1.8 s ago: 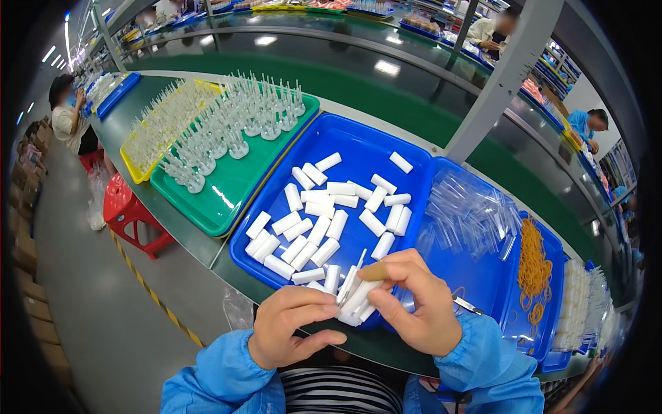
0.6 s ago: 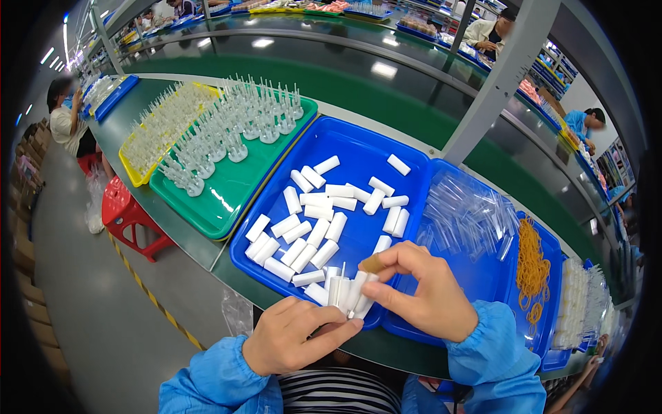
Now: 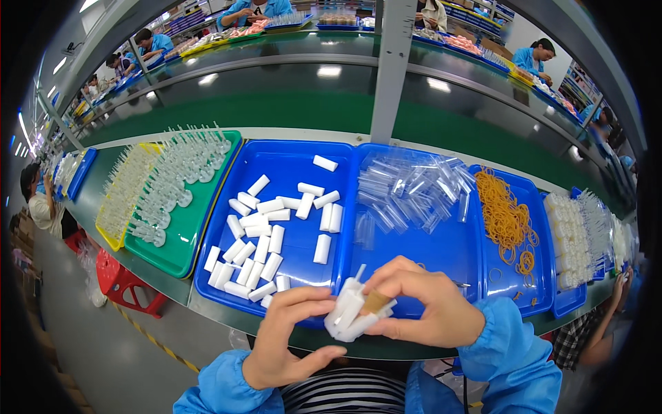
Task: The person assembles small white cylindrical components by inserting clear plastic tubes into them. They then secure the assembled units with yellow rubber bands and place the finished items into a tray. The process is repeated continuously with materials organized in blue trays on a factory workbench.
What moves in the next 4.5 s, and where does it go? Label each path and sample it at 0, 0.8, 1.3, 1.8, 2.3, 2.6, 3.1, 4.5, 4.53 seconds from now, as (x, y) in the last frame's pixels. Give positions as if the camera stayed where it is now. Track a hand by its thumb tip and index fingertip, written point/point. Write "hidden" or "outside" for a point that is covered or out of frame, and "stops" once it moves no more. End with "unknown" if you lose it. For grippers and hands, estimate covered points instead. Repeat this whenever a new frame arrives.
pronged holder with white cylinders: (354, 312) (376, 315) (377, 321) (368, 317) (371, 318) (372, 318) (375, 317) (384, 324) (381, 324)
clear plastic tube: hidden hidden (425, 272) (401, 302) (389, 324) (393, 320) (409, 314) hidden hidden
left hand: (346, 349)/(330, 307) (363, 331)/(366, 305) (370, 338)/(371, 314) (364, 333)/(362, 310) (367, 328)/(368, 314) (375, 328)/(373, 312) (378, 333)/(380, 317) (377, 335)/(380, 302) (375, 335)/(378, 301)
right hand: (370, 335)/(367, 308) (448, 239)/(438, 227) (428, 270)/(433, 239) (408, 309)/(416, 281) (402, 335)/(406, 338) (406, 329)/(422, 315) (413, 324)/(426, 302) (400, 339)/(413, 318) (400, 338)/(410, 318)

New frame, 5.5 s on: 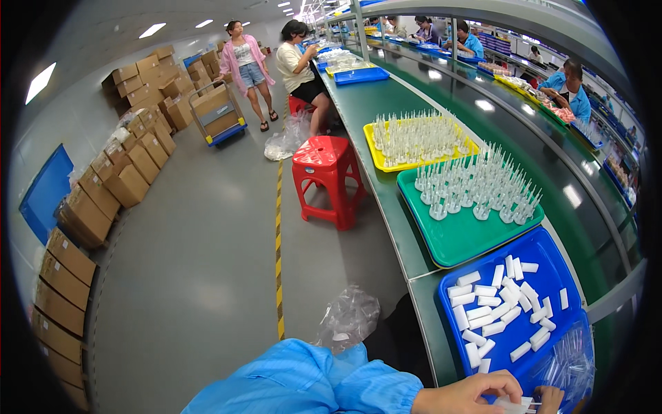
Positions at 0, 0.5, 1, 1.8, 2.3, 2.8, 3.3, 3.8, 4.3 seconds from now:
clear plastic tube: (539, 399) (534, 402) (529, 413) (522, 413) hidden hidden hidden hidden hidden
left hand: outside/(516, 400) (491, 409)/(508, 397) (488, 411)/(505, 399) (489, 413)/(507, 400) outside/(495, 404) outside/(497, 413) outside/(512, 397) (494, 410)/(507, 383) outside/(508, 396)
right hand: (532, 408)/(545, 386) (535, 406)/(548, 399) outside/(539, 408) outside/(529, 409) outside outside outside (522, 413)/(546, 390) (515, 407)/(539, 383)

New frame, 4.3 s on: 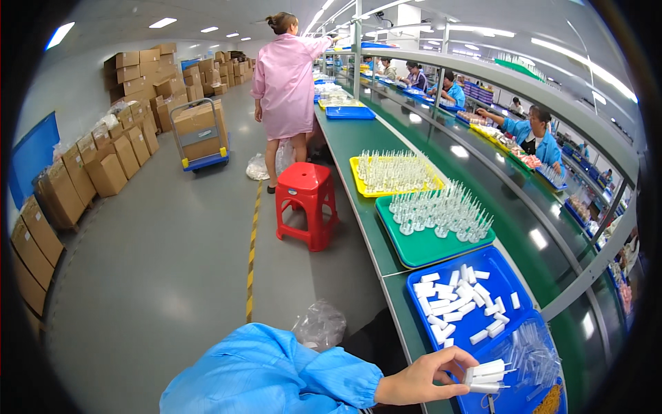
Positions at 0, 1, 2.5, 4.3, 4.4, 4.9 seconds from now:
pronged holder with white cylinders: (486, 377) (490, 390) (463, 388) (471, 365) (473, 365) (472, 386)
left hand: (466, 390)/(475, 367) (469, 400)/(479, 379) (440, 395)/(457, 372) (464, 376)/(475, 367) (466, 378)/(478, 367) (457, 388)/(470, 377)
right hand: (483, 361)/(498, 338) (506, 378)/(524, 352) (485, 407)/(507, 389) (514, 373)/(523, 358) (523, 372)/(531, 360) (498, 388)/(508, 381)

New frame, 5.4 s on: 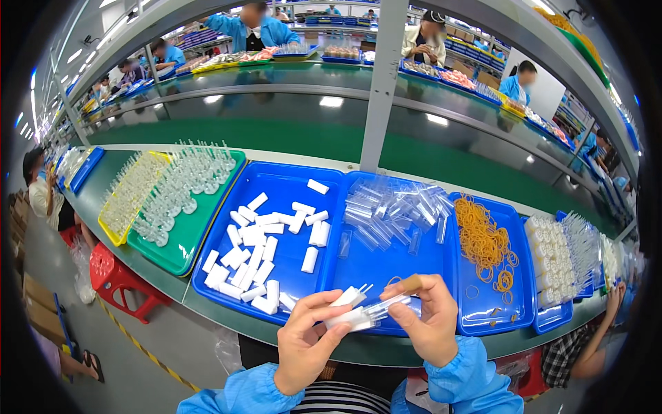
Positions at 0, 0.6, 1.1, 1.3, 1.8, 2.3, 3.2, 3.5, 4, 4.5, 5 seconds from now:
pronged holder with white cylinders: (352, 310) (351, 306) (360, 305) (362, 313) (367, 327) (354, 322) (353, 318) (351, 319) (357, 314) (362, 324) (344, 316)
clear plastic tube: (415, 242) (415, 242) (415, 242) (415, 242) (415, 242) (415, 264) (388, 310) (375, 327) (386, 305) hidden hidden
left hand: (348, 326)/(347, 307) (352, 315)/(353, 303) (348, 325)/(342, 296) (345, 335)/(334, 315) (359, 344)/(362, 319) (345, 340)/(351, 318) (350, 332)/(349, 314) (354, 333)/(353, 320) (349, 335)/(348, 310) (353, 348)/(345, 319) (339, 337)/(335, 305)
right hand: (389, 306)/(403, 283) (373, 318)/(394, 302) (380, 305)/(390, 286) (383, 315)/(392, 292) (383, 341)/(386, 318) (429, 267)/(417, 252) (376, 319)/(389, 296) (366, 338)/(383, 320) (376, 313)/(389, 289) (370, 345)/(382, 313) (370, 299)/(369, 281)

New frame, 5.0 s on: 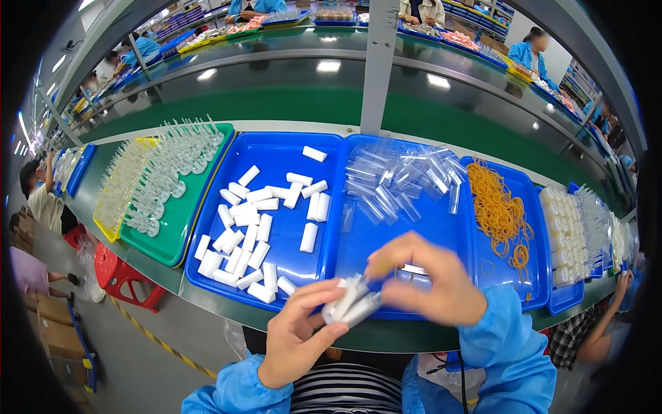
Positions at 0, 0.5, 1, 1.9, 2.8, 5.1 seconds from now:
pronged holder with white cylinders: (352, 302) (321, 296) (334, 303) (342, 302) (351, 303) (332, 329)
clear plastic tube: (346, 218) (356, 244) (354, 249) (374, 275) (374, 304) hidden
yellow rubber band: (407, 264) (407, 264) (407, 264) (407, 264) (407, 264) (419, 236)
left hand: (347, 326)/(341, 290) (327, 321)/(304, 291) (339, 325)/(326, 300) (337, 321)/(334, 297) (345, 318)/(344, 295) (364, 335)/(354, 324)
right hand: (381, 284)/(379, 264) (361, 255)/(359, 230) (340, 316)/(341, 285) (372, 283)/(388, 247) (368, 310)/(382, 287) (431, 233)/(431, 226)

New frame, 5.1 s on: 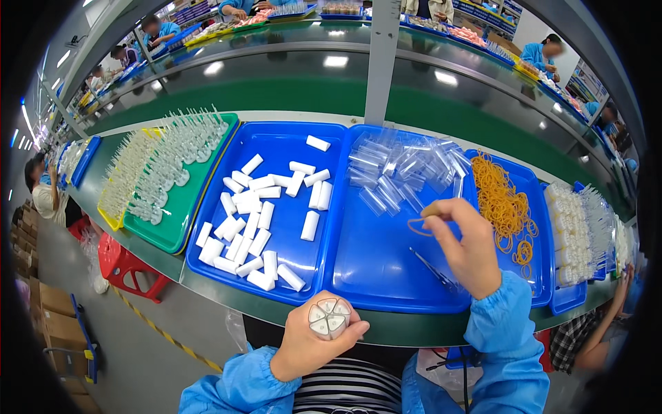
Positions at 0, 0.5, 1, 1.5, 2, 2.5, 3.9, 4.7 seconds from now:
pronged holder with white cylinders: (329, 318) (335, 304) (398, 310) (363, 306) (363, 314) (359, 310) (378, 310) (382, 314)
yellow rubber band: (420, 226) (373, 301) (382, 294) (392, 287) (358, 321) (357, 318) (374, 310) (382, 313)
left hand: (361, 326)/(352, 314) (378, 313)/(362, 299) (405, 330)/(403, 313) (388, 312)/(382, 267) (381, 319)/(340, 249) (383, 332)/(364, 264) (369, 337)/(364, 288) (366, 323)/(376, 300)
right hand: (432, 222)/(433, 215) (394, 308)/(391, 289) (385, 345)/(375, 284) (501, 203)/(467, 175) (352, 351)/(352, 297) (376, 334)/(375, 281) (385, 322)/(389, 276) (374, 340)/(377, 281)

